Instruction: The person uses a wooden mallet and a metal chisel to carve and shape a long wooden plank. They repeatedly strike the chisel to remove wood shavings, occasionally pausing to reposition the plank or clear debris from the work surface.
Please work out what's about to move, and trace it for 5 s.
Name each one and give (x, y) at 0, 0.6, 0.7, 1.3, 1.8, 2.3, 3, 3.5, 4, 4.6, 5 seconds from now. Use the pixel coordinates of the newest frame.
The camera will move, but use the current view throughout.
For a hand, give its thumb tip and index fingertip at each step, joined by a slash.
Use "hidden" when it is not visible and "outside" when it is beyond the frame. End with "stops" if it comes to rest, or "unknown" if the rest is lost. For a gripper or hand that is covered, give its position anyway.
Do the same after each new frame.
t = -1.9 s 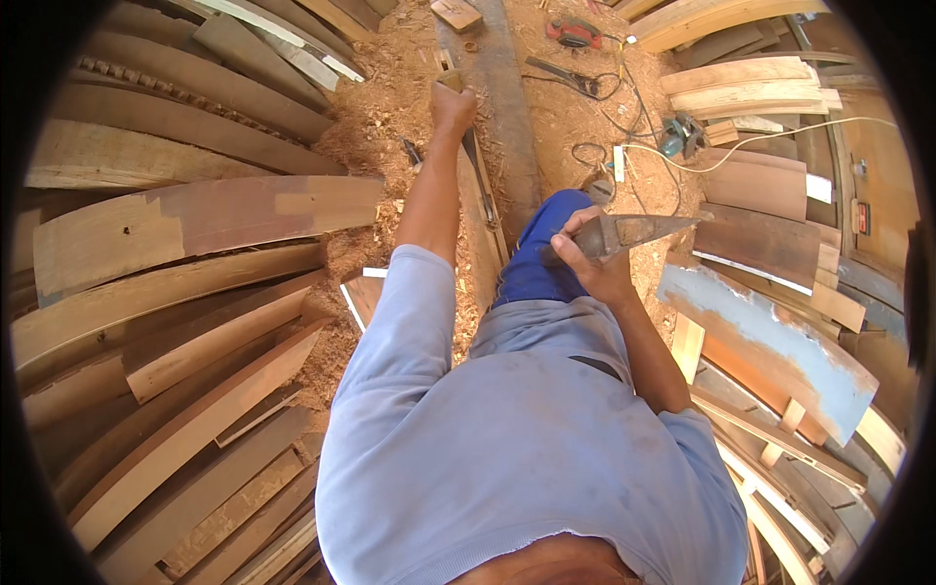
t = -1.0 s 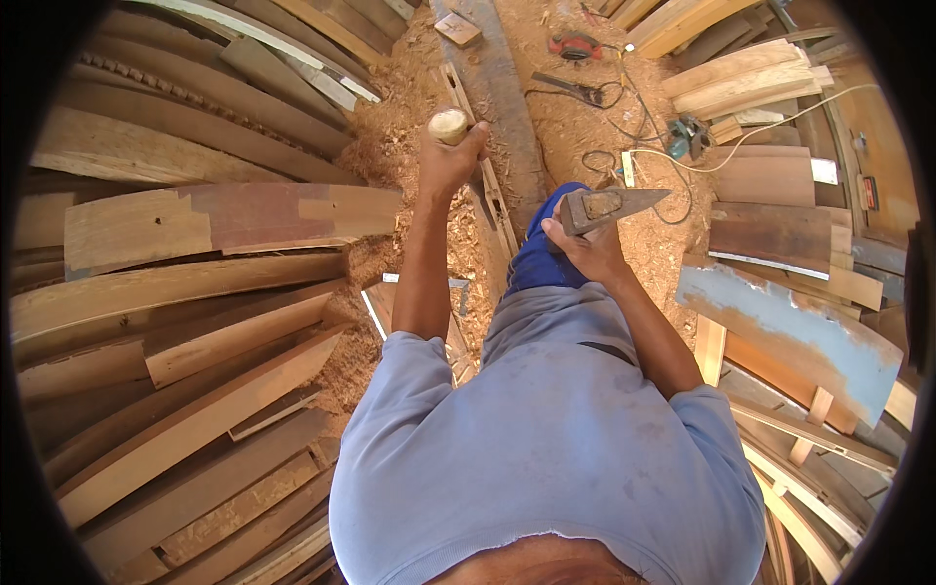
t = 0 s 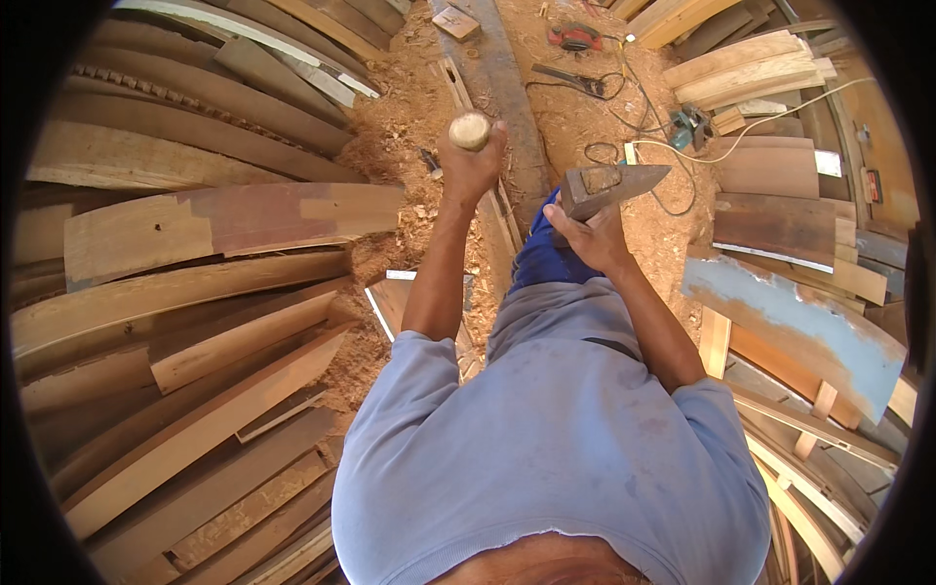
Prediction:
wooden-handled metal chisel: (474, 149) (499, 151) (496, 146) (503, 178) (486, 152) (534, 281) (446, 157) (454, 160) (490, 172) (474, 131) (476, 129)
steel hatchet with dark handle: (597, 196) (666, 121) (673, 105) (567, 152) (567, 141) (623, 190) (621, 196) (680, 177) (575, 119) (574, 50) (533, 78)
left hand: (499, 124)/(489, 127) (530, 133)/(517, 133) (528, 133)/(516, 132) (533, 162)/(524, 160) (523, 141)/(516, 129) (565, 312)/(566, 308) (477, 124)/(452, 128) (481, 134)/(463, 140) (516, 153)/(505, 152) (492, 111)/(481, 115) (493, 107)/(481, 105)
right hand: (548, 210)/(558, 206) (585, 129)/(601, 119) (573, 116)/(593, 97) (577, 165)/(589, 148) (559, 175)/(570, 150) (582, 198)/(591, 199) (576, 206)/(589, 206) (599, 190)/(613, 188) (565, 143)/(571, 121) (537, 78)/(551, 59) (533, 111)/(550, 107)

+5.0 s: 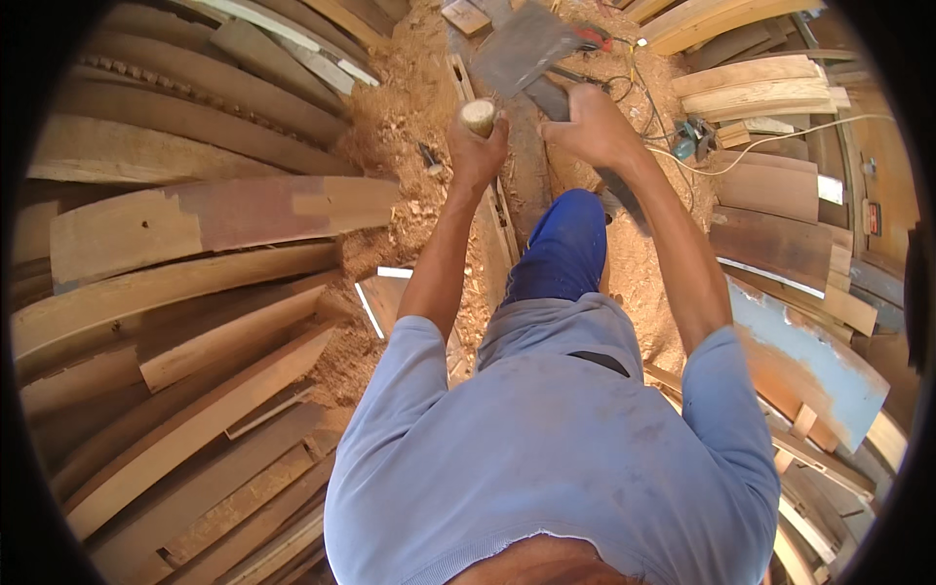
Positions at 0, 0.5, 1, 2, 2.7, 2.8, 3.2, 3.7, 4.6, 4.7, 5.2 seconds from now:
wooden-handled metal chisel: (481, 136) (461, 127) (466, 139) (450, 171) (500, 193) (512, 206) (525, 299) (484, 171) (479, 141) stops
steel hatchet with dark handle: (548, 92) (596, 192) (603, 203) (710, 230) (570, 189) (591, 171) (626, 223) (685, 150) (565, 125) (578, 155) (612, 187)
left hand: (501, 114)/(488, 110) (479, 88)/(460, 90) (474, 88)/(463, 93) (482, 148)/(471, 148) (537, 177)/(525, 176) (540, 193)/(528, 192) (555, 319)/(554, 312) (517, 152)/(504, 151) (501, 120)/(495, 126) (502, 118)/(495, 125) (494, 106)/(488, 111)
right hand: (545, 128)/(564, 124) (560, 209)/(566, 206) (558, 218)/(565, 214) (623, 230)/(644, 219) (580, 205)/(583, 171) (584, 206)/(590, 173) (578, 237)/(588, 237) (595, 158)/(612, 147) (544, 158)/(554, 146) (545, 185)/(556, 182) (570, 206)/(580, 208)

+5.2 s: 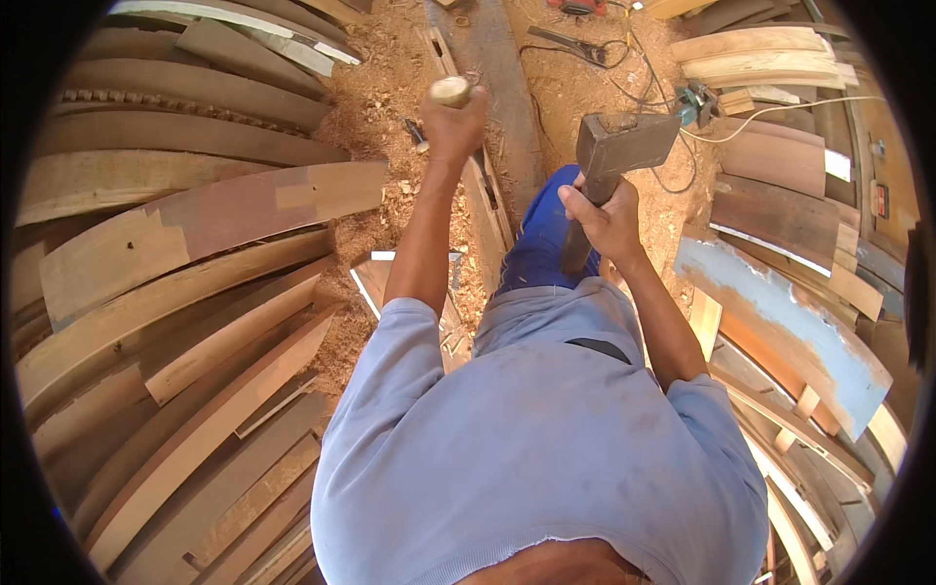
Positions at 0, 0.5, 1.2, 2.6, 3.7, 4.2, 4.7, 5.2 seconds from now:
wooden-handled metal chisel: (461, 120) (435, 114) (450, 130) (483, 188) (471, 161) (476, 172) (488, 148) (490, 160)
steel hatchet with dark handle: (607, 170) (591, 176) (626, 211) (554, 201) (622, 159) (580, 168) (726, 183) (637, 131)
left hand: (474, 84)/(468, 90) (439, 69)/(423, 73) (472, 74)/(461, 80) (519, 184)/(515, 160) (503, 151)/(489, 153) (514, 155)/(511, 136) (521, 132)/(508, 134) (520, 155)/(511, 148)
right hand: (561, 192)/(572, 192) (552, 203)/(563, 199) (584, 228)/(591, 224) (545, 223)/(557, 188) (575, 211)/(592, 157) (563, 211)/(576, 159) (649, 190)/(672, 168) (589, 158)/(607, 135)

